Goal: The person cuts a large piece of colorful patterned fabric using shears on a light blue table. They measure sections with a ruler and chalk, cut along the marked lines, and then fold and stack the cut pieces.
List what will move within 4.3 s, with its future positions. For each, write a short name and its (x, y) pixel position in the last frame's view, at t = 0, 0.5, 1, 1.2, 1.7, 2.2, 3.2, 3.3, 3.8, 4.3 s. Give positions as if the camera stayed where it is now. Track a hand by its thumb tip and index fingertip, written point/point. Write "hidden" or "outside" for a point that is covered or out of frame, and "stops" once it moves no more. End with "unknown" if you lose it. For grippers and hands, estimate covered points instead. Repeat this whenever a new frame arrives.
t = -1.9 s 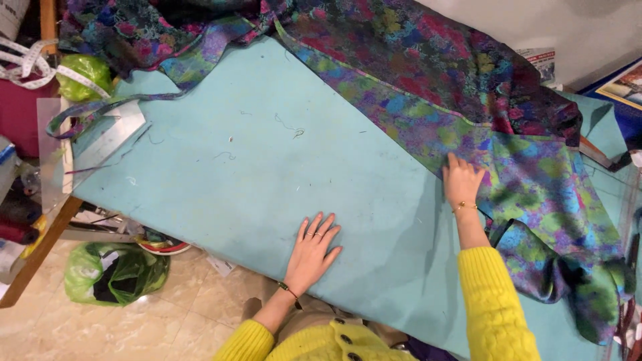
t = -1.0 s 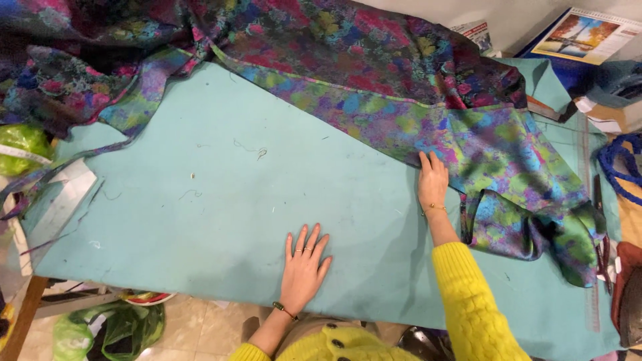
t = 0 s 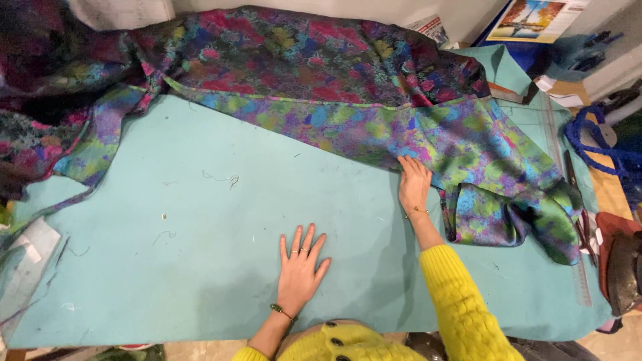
large multicolored floral fabric: (321, 80) (300, 132) (305, 147) (298, 150) (310, 141) (287, 157) (268, 154) (269, 151) (272, 155) (280, 154)
left hand: (331, 259)/(325, 235) (325, 256)/(311, 232) (299, 247)/(287, 230) (260, 239)/(242, 222) (192, 243)/(159, 243) (92, 236)/(69, 246) outside (91, 237)/(51, 241) outside (131, 249)/(94, 255)
right hand: (407, 173)/(400, 156) (591, 190)/(587, 177) (536, 226)/(557, 225) (511, 229)/(527, 229) (449, 234)/(464, 232) (417, 231)/(435, 224) (410, 238)/(427, 227) (409, 239)/(426, 229) (392, 246)/(407, 229) (368, 242)/(354, 240)

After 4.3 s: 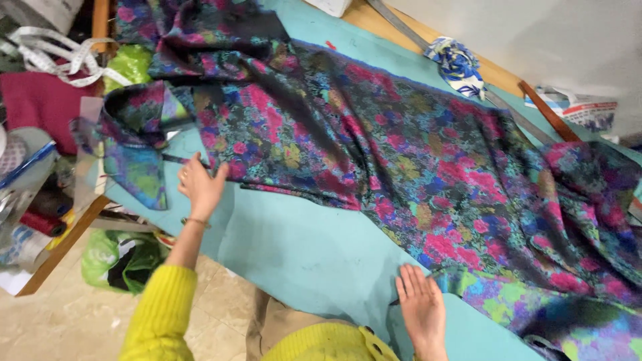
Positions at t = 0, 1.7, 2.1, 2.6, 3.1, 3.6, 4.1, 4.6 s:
large multicolored floral fabric: (391, 150) (410, 215) (411, 210) (408, 210) (398, 215) (401, 212) (408, 210) (414, 214)
left hand: (224, 164)/(193, 153) (281, 207)/(283, 200) (261, 199)/(238, 181) (235, 187)/(232, 192) (189, 187)/(189, 192) (205, 193)/(197, 204) (193, 196)/(184, 194) (183, 186)/(176, 171)
right hand: (433, 276)/(416, 266) (617, 322)/(612, 330) (545, 339)/(566, 347) (517, 341)/(497, 318) (549, 347)/(524, 335) (533, 319)/(515, 309) outside outside

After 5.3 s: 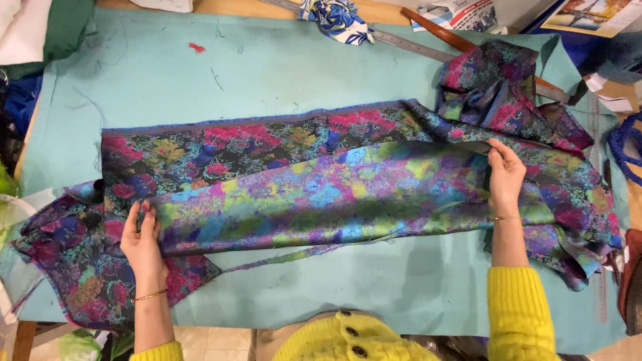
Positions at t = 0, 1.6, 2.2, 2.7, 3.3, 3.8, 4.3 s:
large multicolored floral fabric: (341, 175) (333, 190) (345, 178) (360, 154) (369, 150) (364, 132) (354, 126)
left hand: (151, 217)/(137, 204) (108, 256)/(92, 257) (233, 215)/(228, 218) unknown
right hand: (493, 151)/(495, 136) (500, 260)/(497, 259) (494, 245)/(523, 235) (481, 246)/(511, 233) (443, 237)/(448, 229) (308, 275)/(299, 251) (464, 251)/(489, 221)

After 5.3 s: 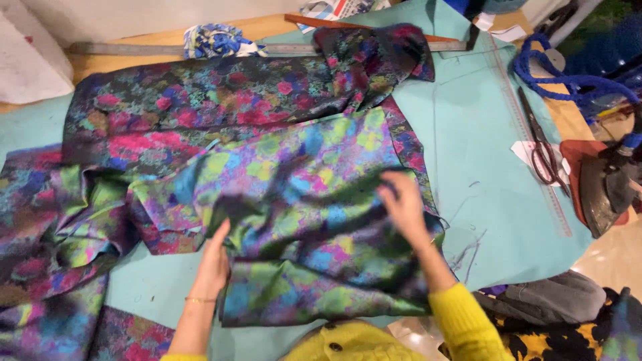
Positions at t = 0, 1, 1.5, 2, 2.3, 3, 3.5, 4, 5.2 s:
large multicolored floral fabric: (261, 170) (245, 183) (252, 169) (183, 110) (244, 130) (243, 113) stops
small folded blue-green fabric piece: (617, 336) (617, 336) (617, 336) (617, 336) (617, 336) (617, 336) (617, 336) outside outside
yellow and black floral garment: (557, 347) (557, 347) (557, 347) (557, 347) (557, 347) (557, 347) (557, 347) (557, 347) outside
left hand: (226, 226)/(228, 222) (169, 296)/(178, 285) (137, 253)/(144, 254) outside (160, 238)/(159, 225) (360, 294)/(353, 270) (414, 305)/(413, 281) (519, 336)/(516, 311) outside
right hand: (379, 190)/(381, 177) (421, 203)/(426, 201) (397, 167)/(398, 164) unknown

